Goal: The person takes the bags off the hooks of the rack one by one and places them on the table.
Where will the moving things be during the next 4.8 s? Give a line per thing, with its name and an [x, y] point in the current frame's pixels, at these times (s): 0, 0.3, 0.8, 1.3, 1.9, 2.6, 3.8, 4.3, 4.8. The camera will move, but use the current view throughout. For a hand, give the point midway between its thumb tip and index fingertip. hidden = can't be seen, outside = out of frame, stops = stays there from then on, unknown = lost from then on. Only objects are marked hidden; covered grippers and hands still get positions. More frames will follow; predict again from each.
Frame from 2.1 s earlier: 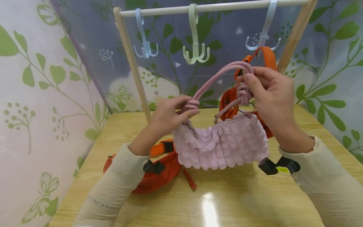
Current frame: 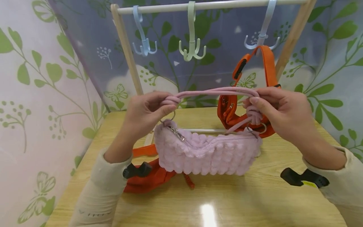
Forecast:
pink quilted handbag: [208, 153] [213, 161] [219, 171] [230, 198] [224, 196] [216, 191] [215, 181] stops
left hand: [177, 106] [179, 115] [185, 130] [193, 139] [189, 141] [187, 138] stops
right hand: [246, 100] [254, 105] [266, 117] [270, 125] [254, 133] [237, 133] [229, 132] [227, 133] [226, 134]

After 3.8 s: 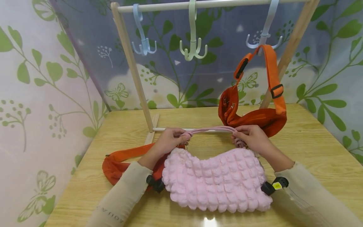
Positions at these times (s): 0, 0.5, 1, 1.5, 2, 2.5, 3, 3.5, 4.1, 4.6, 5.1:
left hand: [190, 135] [190, 136] [190, 137] [189, 138] [189, 139] [188, 136] [189, 134] [194, 135] [202, 127] [215, 109] [237, 81]
right hand: [230, 132] [228, 133] [226, 134] [225, 137] [225, 136] [223, 137] [222, 138] [227, 137] [232, 127] [240, 114] [252, 95]

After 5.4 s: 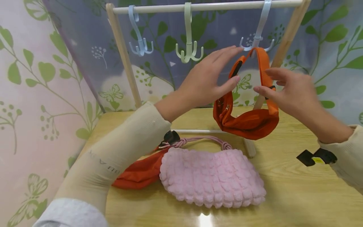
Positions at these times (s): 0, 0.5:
left hand: [238, 66] [251, 30]
right hand: [256, 82] [259, 67]

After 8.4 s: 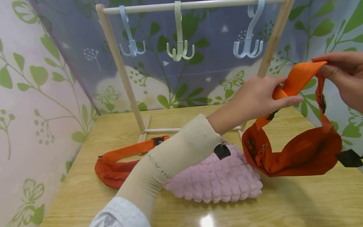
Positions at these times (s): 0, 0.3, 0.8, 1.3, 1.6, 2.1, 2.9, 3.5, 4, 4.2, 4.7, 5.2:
orange waist bag: [293, 155] [289, 155] [289, 153] [282, 138] [283, 141] [295, 136] [304, 149] [303, 155] [301, 158] [301, 159] [302, 163] [294, 163]
left hand: [288, 99] [290, 100] [287, 96] [277, 93] [270, 89] [263, 87] [262, 93] [263, 97] [258, 104] [257, 106] [260, 113] [252, 118]
right hand: [309, 62] [310, 64] [317, 66] [314, 80] [318, 77] [331, 73] [339, 74] [337, 81] [328, 92] [327, 95] [324, 103] [303, 106]

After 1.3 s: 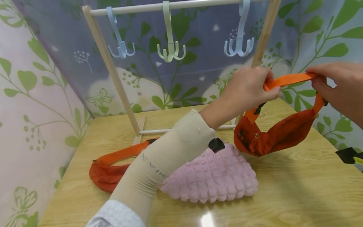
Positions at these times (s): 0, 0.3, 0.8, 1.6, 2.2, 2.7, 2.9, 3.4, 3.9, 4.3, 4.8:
orange waist bag: [275, 136] [276, 139] [287, 133] [296, 145] [296, 152] [294, 155] [294, 156] [295, 160] [288, 160] [284, 159] [278, 157]
left hand: [269, 91] [261, 87] [255, 86] [253, 91] [255, 95] [251, 102] [250, 104] [253, 112] [246, 116] [243, 119] [238, 124]
right hand: [304, 77] [308, 74] [321, 70] [329, 71] [327, 78] [319, 88] [318, 91] [315, 99] [296, 103] [288, 110] [280, 113]

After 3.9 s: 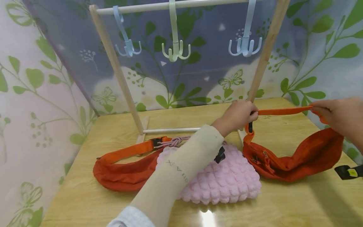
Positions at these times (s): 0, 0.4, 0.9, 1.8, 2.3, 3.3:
orange waist bag: [294, 163] [290, 162] [284, 159] [276, 163] [273, 163] [276, 163]
left hand: [251, 117] [248, 121] [243, 125] [240, 131] [238, 134] [237, 132]
right hand: [303, 105] [295, 112] [286, 115] [275, 121] [272, 126] [273, 127]

